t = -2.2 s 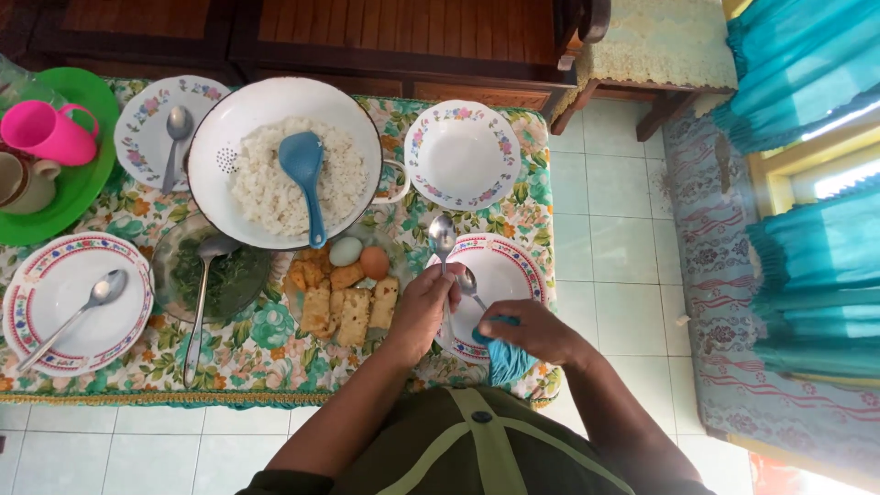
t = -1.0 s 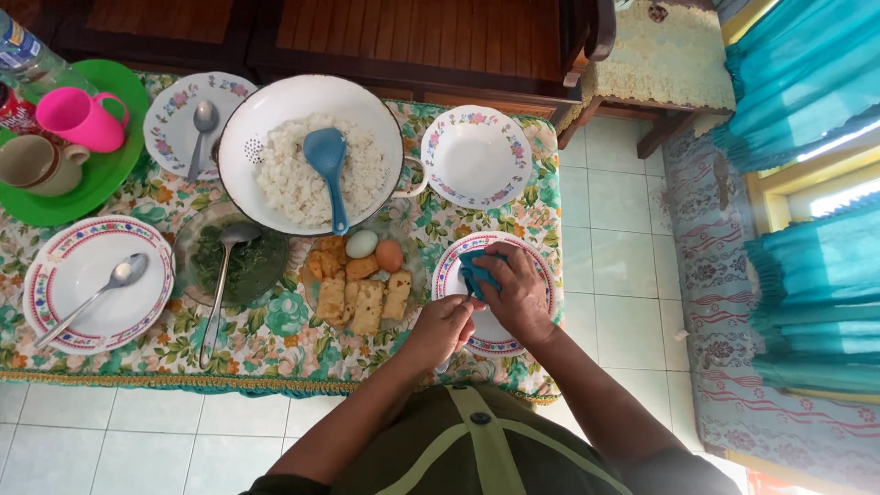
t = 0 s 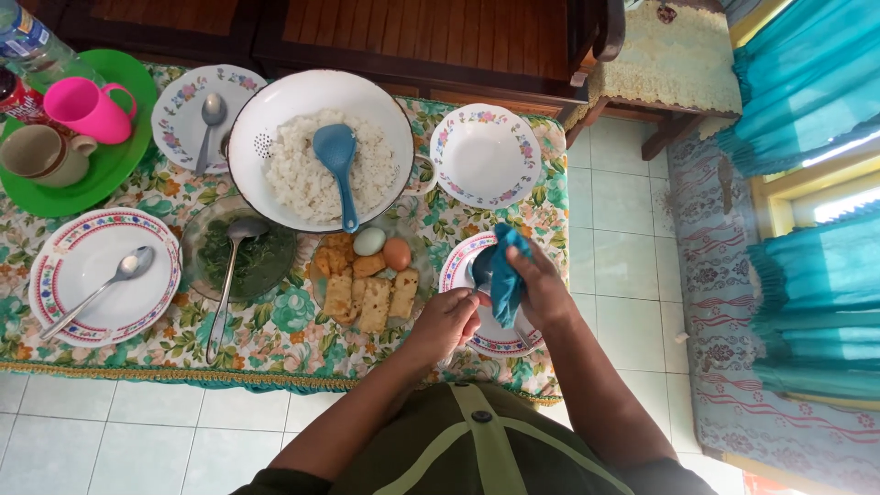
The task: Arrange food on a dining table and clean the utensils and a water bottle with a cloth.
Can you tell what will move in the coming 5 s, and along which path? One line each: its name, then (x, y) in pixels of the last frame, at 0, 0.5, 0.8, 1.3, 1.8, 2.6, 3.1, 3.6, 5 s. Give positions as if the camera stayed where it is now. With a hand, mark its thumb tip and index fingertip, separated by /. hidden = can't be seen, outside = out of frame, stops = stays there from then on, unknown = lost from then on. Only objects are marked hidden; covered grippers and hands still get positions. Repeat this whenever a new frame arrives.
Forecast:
blue cloth: (506, 275) (489, 289) (492, 280) (489, 300) (496, 303) (500, 318) (508, 327) (525, 250) (524, 265)
metal spoon: (476, 292) (475, 285) (475, 281) (474, 275) (482, 284) (473, 291) (463, 283) (499, 197) (497, 169)
left hand: (475, 300)/(489, 308) (475, 301)/(477, 318) (474, 299)/(478, 316) (474, 293)/(484, 305) (480, 312)/(488, 318) (447, 259)/(452, 260) (438, 251)/(442, 250) (454, 269)/(458, 259) (307, 321)/(306, 307)
right hand: (520, 239)/(517, 224) (493, 256)/(488, 251) (497, 251)/(496, 245) (498, 268)/(482, 272) (481, 285)/(478, 275) (484, 310)/(478, 294) (487, 315)/(479, 296) (515, 235)/(509, 222) (514, 246)/(532, 218)

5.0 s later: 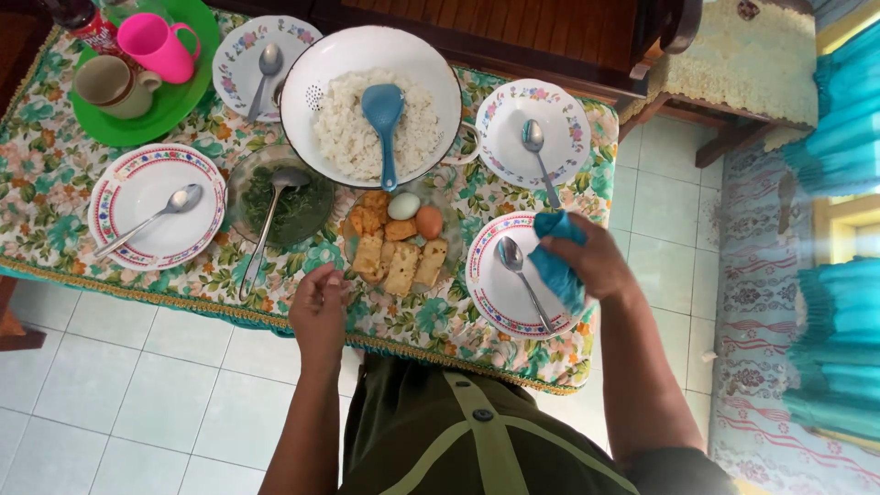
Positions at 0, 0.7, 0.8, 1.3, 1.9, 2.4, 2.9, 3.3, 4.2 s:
blue cloth: (557, 258) (434, 332) (432, 328) (424, 323) (436, 331) (416, 321) (440, 312) (441, 309) (447, 310)
left hand: (340, 279)/(341, 266) (366, 268)/(369, 246) (366, 268)/(371, 244) (364, 273)/(372, 246) (362, 253)/(371, 237) stops
right hand: (550, 237)/(573, 213) (442, 291)/(434, 290) (444, 288)/(438, 293) (437, 285)/(435, 286) (447, 296)/(443, 294) (414, 294)/(414, 283) (442, 275)/(447, 256) stops

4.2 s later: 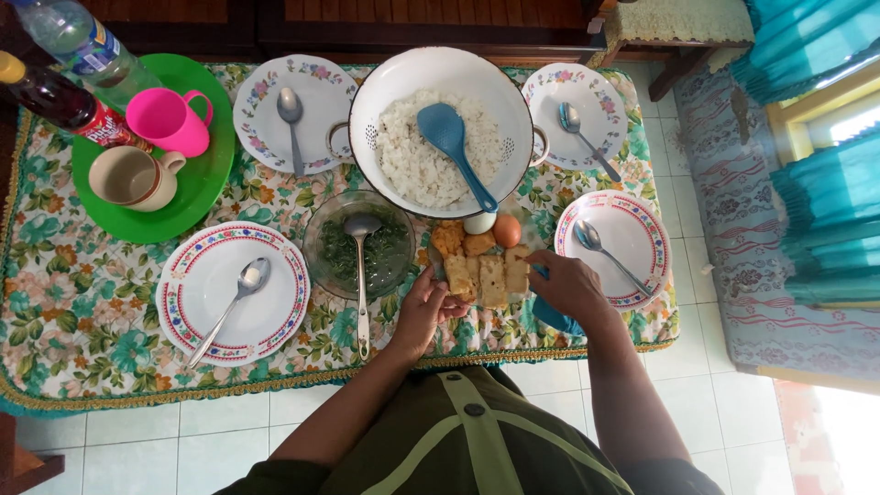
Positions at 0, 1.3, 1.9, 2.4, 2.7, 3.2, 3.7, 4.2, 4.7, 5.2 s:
blue cloth: (551, 311) (554, 304) (551, 294) (560, 296) (552, 288) (541, 302) (544, 296) (589, 282) (589, 275) (591, 272)
right hand: (528, 276)/(528, 261) (529, 272)/(531, 246) (526, 259)/(528, 233) (539, 261)/(542, 256) (539, 258)/(542, 251) (523, 272)/(515, 259) (526, 262)/(518, 250) (523, 255)/(522, 249) stops

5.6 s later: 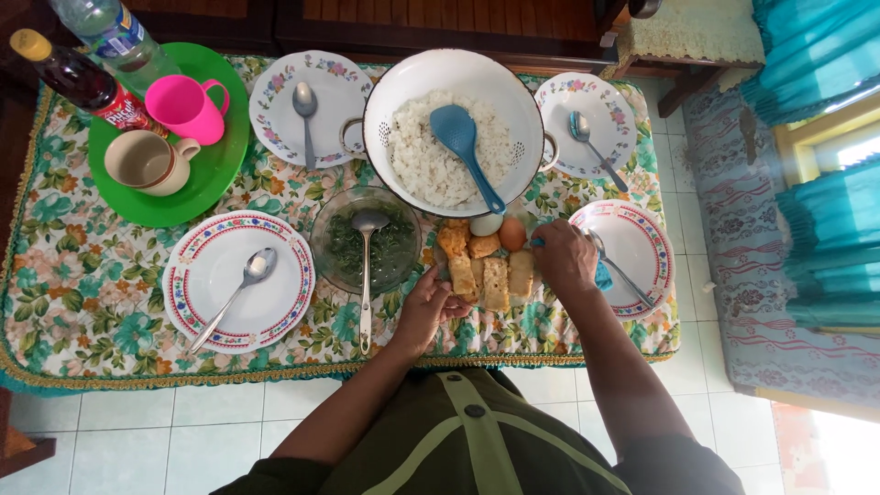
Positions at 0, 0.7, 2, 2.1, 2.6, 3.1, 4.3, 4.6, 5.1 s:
blue cloth: (600, 275) (605, 280) (520, 273) (511, 281) (513, 287) (540, 338) (460, 280) (462, 264) (450, 360)
glass plate of fried food and eggs: (485, 263) (486, 263) (485, 264) (484, 264) (486, 264) (486, 258) (504, 263) stops
left hand: (445, 284)/(440, 263) (447, 284)/(445, 263) (447, 284)/(449, 264) (448, 284)/(448, 264) (447, 284)/(448, 264) (452, 284)/(441, 257) (328, 350)/(340, 339) (352, 324)/(349, 296) (366, 304)/(354, 269)
right hand: (538, 246)/(535, 239) (541, 253)/(535, 246) (518, 271)/(515, 266) (511, 287)/(505, 279) (507, 293)/(510, 287) (534, 292)/(533, 290) (471, 211)/(448, 224) (468, 204)/(457, 216) (438, 296)/(426, 292)

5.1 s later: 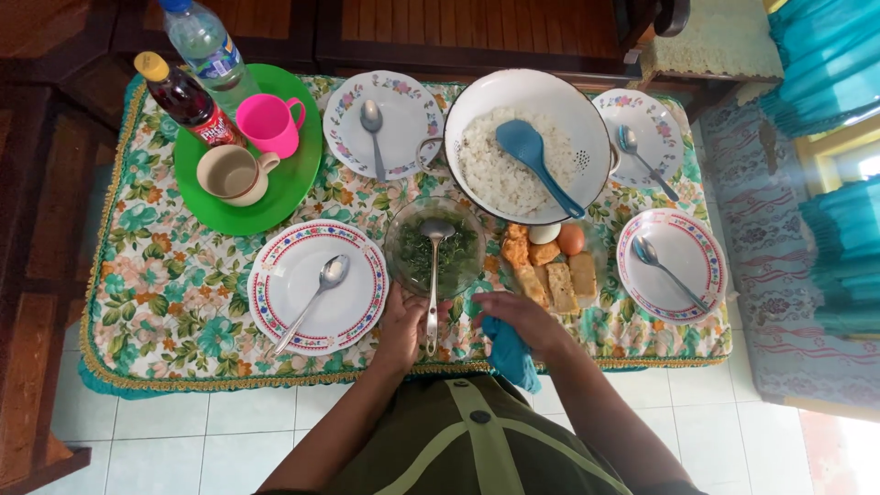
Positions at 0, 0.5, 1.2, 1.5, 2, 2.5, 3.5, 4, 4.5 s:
blue cloth: (509, 352) (466, 333) (509, 338) (486, 351) (505, 347) (454, 377) (360, 360) (362, 358) (374, 357)
clear water bottle with blue cap: (210, 58) (210, 58) (210, 58) (210, 58) (210, 58) (210, 58) (213, 48) (199, 43) hidden
left hand: (423, 301)/(409, 268) (422, 293)/(409, 266) (423, 291)/(411, 264) (401, 317)/(401, 298) (358, 387)/(370, 374) (186, 313)/(184, 297) (209, 19)/outside (187, 7)/outside unknown
right hand: (496, 290)/(480, 288) (462, 283)/(457, 269) (524, 292)/(509, 290) (486, 298)/(470, 292) (494, 292)/(480, 294) (432, 333)/(427, 342) (354, 309)/(348, 316) stops

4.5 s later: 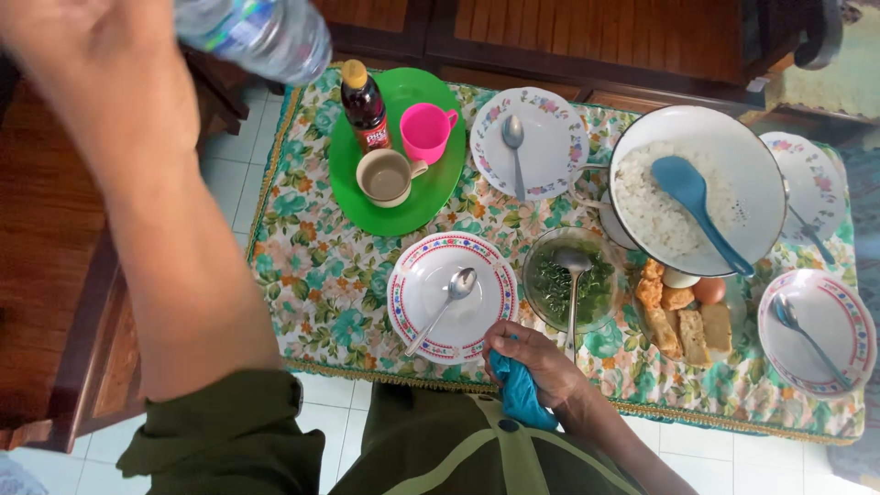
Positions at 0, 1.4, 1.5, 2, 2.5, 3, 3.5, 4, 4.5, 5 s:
blue cloth: (518, 391) (347, 306) (351, 306) (351, 298) (285, 277) (288, 265) (295, 275) (293, 273) (288, 280) (264, 271)
clear water bottle with blue cap: hidden (313, 278) (308, 284) (293, 281) (258, 253) (242, 244) (252, 254) (250, 259) (242, 257) (236, 258)
right hand: (500, 338)/(493, 341) (339, 283)/(339, 255) (342, 279)/(340, 255) (349, 276)/(342, 245) (304, 279)/(289, 244) (304, 264)/(287, 232) (307, 268)/(287, 235) (312, 268)/(286, 237) (304, 272)/(283, 240) (290, 277)/(253, 246)

